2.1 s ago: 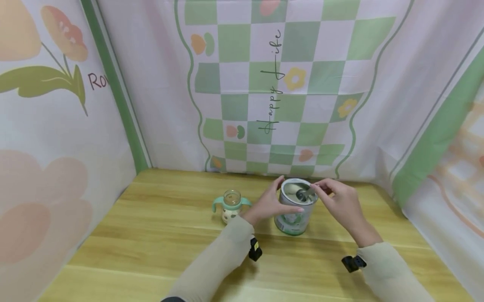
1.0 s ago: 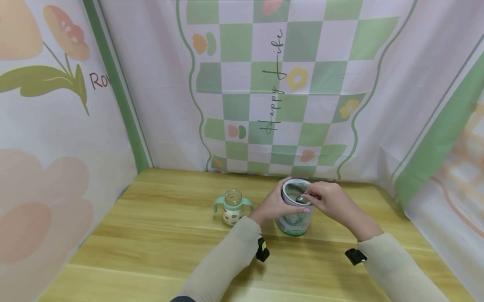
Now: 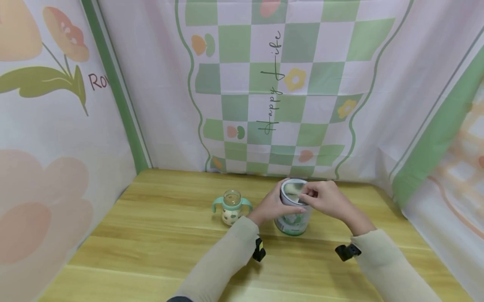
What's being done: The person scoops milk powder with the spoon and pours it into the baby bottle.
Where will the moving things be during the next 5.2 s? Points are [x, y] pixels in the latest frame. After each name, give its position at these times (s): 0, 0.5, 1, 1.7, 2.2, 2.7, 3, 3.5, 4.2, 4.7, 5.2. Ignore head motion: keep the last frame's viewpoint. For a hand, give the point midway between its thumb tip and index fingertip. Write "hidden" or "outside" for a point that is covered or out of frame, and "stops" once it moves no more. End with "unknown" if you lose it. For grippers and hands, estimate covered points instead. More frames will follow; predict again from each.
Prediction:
metal measuring spoon: [299, 198] [302, 198] [302, 194] [304, 191] [304, 191] [307, 191] [307, 191] [306, 187] [300, 185] [291, 182] [278, 180]
left hand: [306, 191] [306, 191] [306, 193] [307, 193] [308, 193] [308, 194] [307, 193] [308, 192] [301, 189] [292, 186] [272, 182]
right hand: [310, 198] [314, 196] [318, 190] [323, 187] [327, 185] [330, 186] [329, 184] [329, 182] [324, 179] [316, 177] [303, 174]

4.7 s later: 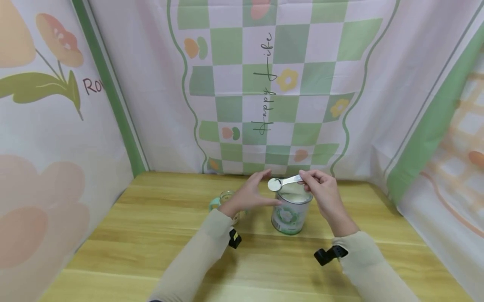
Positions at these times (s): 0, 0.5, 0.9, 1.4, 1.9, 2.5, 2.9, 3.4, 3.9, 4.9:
metal measuring spoon: [286, 181] [273, 179] [259, 181] [248, 181] [240, 186] [237, 192] [236, 197] stops
left hand: [287, 185] [267, 181] [252, 185] [245, 197] stops
right hand: [310, 175] [297, 172] [282, 174] [270, 173] [262, 177] [255, 185] [250, 194] [248, 203] [250, 209] [251, 205]

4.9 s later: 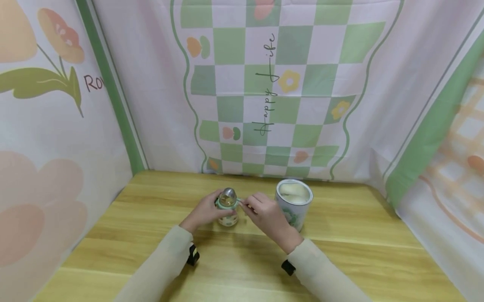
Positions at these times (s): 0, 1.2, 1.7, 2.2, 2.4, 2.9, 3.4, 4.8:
metal measuring spoon: [237, 200] [241, 190] [250, 187] [263, 185] [269, 183] [287, 184] [298, 186] [299, 196]
left hand: [244, 201] [244, 201] [244, 202] [247, 199] [250, 196] [264, 190] [283, 191] [302, 193]
right hand: [251, 206] [263, 186] [271, 182] [284, 179] [290, 178] [309, 178] [321, 181] [312, 190]

